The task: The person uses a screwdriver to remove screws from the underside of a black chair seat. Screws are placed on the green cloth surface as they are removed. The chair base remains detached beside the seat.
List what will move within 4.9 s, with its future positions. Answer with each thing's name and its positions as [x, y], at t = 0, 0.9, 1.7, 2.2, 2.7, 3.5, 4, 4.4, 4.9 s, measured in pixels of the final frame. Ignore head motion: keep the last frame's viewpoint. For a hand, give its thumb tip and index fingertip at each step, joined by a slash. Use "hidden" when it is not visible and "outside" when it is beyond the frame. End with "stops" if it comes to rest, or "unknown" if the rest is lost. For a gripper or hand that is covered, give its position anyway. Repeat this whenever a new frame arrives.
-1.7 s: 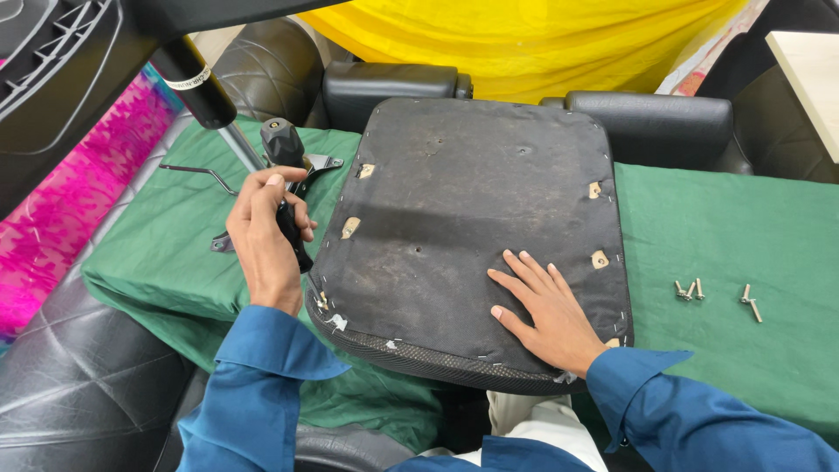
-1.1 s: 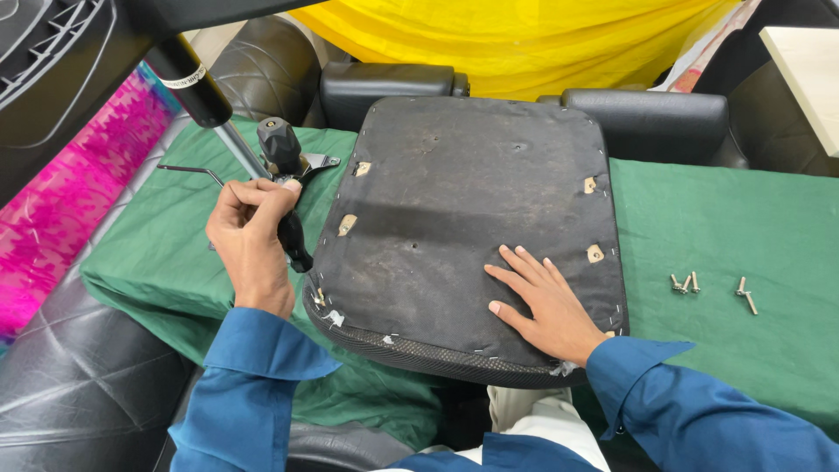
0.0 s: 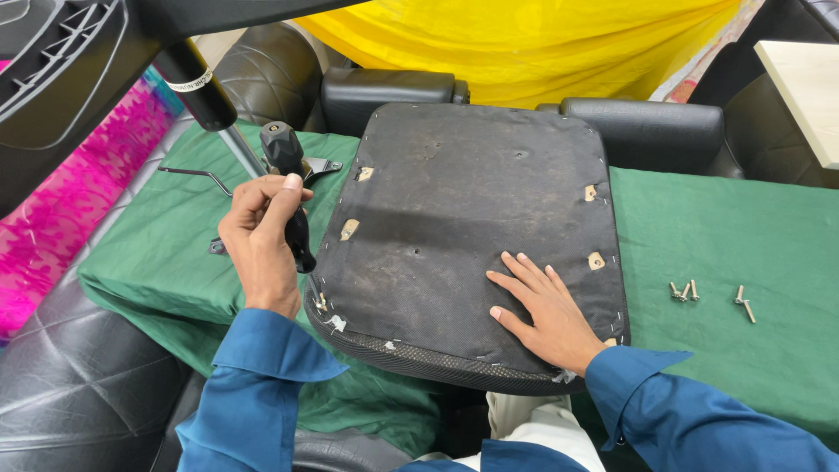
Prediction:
black-handled screwdriver: [302, 253] [294, 256] [293, 258] [288, 258] [287, 261] [292, 255] [290, 259] [288, 255] [280, 261]
left hand: [295, 183]/[301, 194] [259, 178]/[291, 206] [273, 196]/[285, 195] [246, 187]/[294, 200] [260, 196]/[269, 208] [263, 185]/[282, 205] [263, 183]/[288, 190] [247, 178]/[284, 201] [253, 180]/[269, 203]

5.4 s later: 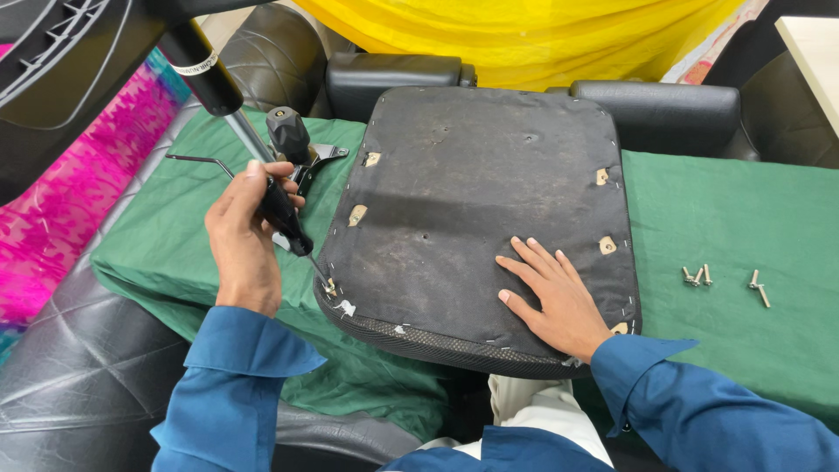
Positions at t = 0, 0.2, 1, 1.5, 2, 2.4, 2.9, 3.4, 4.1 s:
left hand: [256, 169]/[286, 173] [291, 177]/[279, 183] [265, 159]/[295, 175] [289, 165]/[301, 178] [256, 163]/[316, 161] [277, 165]/[303, 183] [286, 168]/[302, 180] [305, 179]/[297, 187] [294, 165]/[315, 181]

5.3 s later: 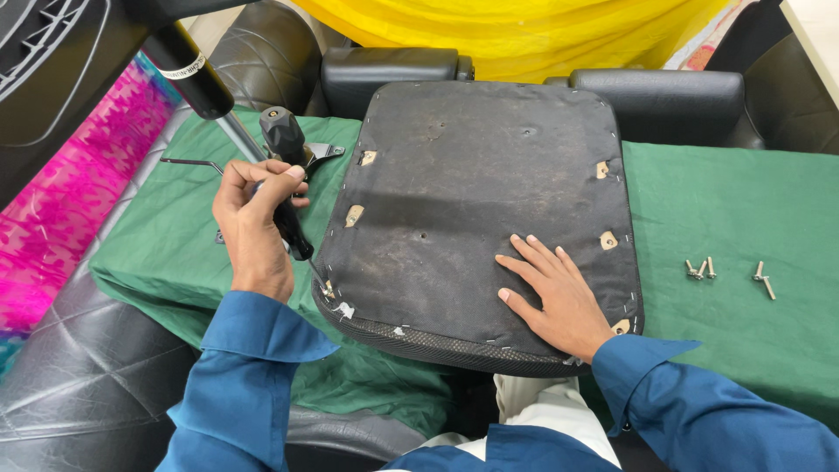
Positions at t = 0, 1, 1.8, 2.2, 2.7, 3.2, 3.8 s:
black-handled screwdriver: [296, 241] [296, 242] [293, 235] [287, 244] [245, 258] [262, 301] [262, 305]
left hand: [290, 171]/[274, 182] [279, 171]/[282, 184] [257, 166]/[277, 168] [275, 168]/[252, 181] [268, 173]/[261, 184] [336, 298]/[325, 281] [338, 290]/[319, 279]

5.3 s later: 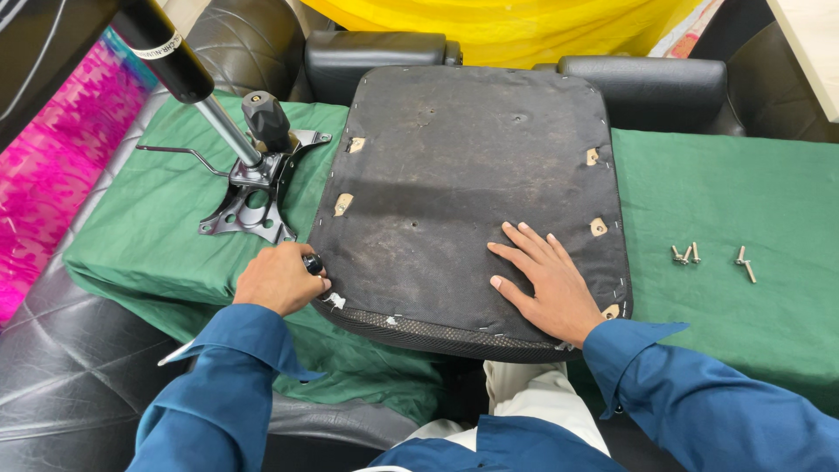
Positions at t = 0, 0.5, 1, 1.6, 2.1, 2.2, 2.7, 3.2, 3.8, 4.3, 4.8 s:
black-handled screwdriver: [260, 298] [260, 295] [261, 287] [392, 220] [411, 226] [397, 236] [384, 256] [365, 203] [286, 163] [295, 154] [296, 155]
long silver screw: [324, 278] [327, 275] [328, 278] [478, 216] [560, 212] [603, 215] [700, 259] [695, 247] [694, 260] stops
left hand: [329, 286]/[314, 263] [331, 284]/[316, 262] [329, 265]/[319, 257] [469, 208]/[463, 207] [493, 221]/[471, 192] [472, 238]/[451, 188] [448, 264]/[436, 207] [429, 191]/[418, 183] [233, 92]/[245, 121] [259, 83]/[265, 112] [263, 86]/[268, 113]

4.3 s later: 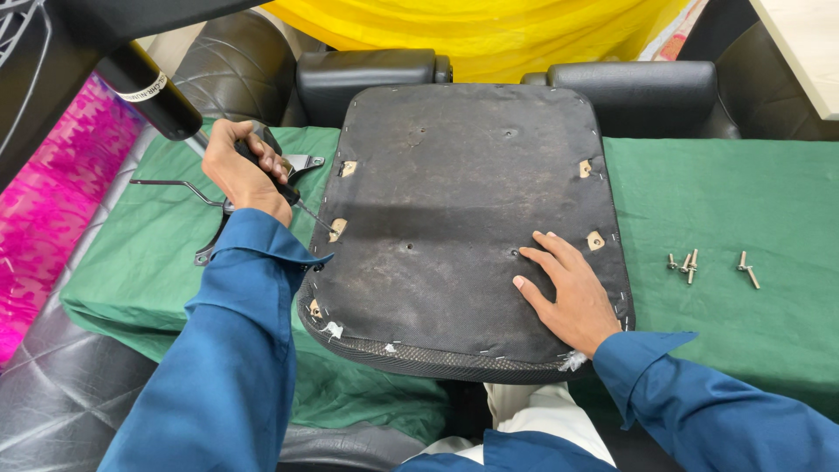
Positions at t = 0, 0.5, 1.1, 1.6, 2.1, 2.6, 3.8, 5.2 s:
black-handled screwdriver: [282, 187] [283, 189] [284, 191] [287, 185] [303, 181] [297, 188] [300, 183] [318, 182]
left hand: [241, 122]/[248, 149] [244, 124]/[251, 150] [248, 125]/[253, 151] [252, 119]/[257, 147] [266, 116]/[295, 129] [271, 124]/[281, 129] [251, 110]/[292, 113] [305, 129]/[307, 137]

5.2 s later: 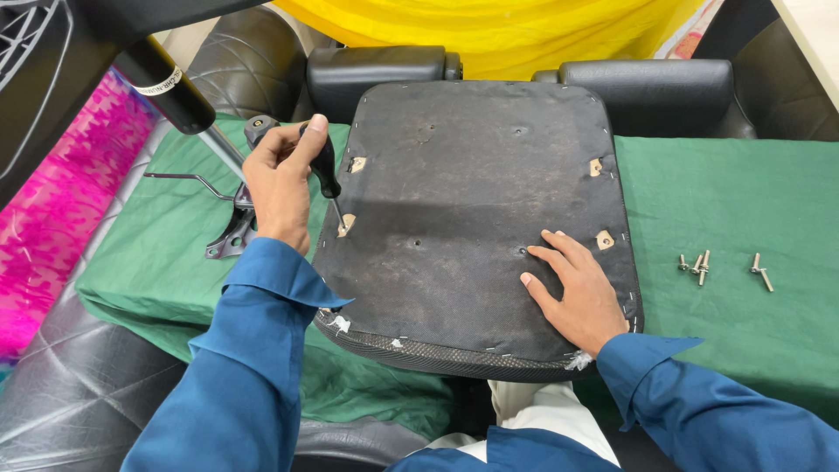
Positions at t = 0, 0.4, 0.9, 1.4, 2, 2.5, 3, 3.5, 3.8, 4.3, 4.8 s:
black-handled screwdriver: [326, 178] [303, 188] [314, 184] [324, 181] [305, 188] [318, 187] [319, 187] [329, 183] [318, 189] [327, 184] [313, 193]
left hand: [314, 126]/[316, 134] [279, 133]/[287, 132] [269, 120]/[311, 127] [313, 121]/[308, 138] [277, 121]/[289, 139] [293, 133]/[305, 148] [307, 125]/[309, 138] [321, 131]/[323, 139] [307, 134]/[315, 138] [301, 129]/[324, 132] [302, 142]/[304, 142]

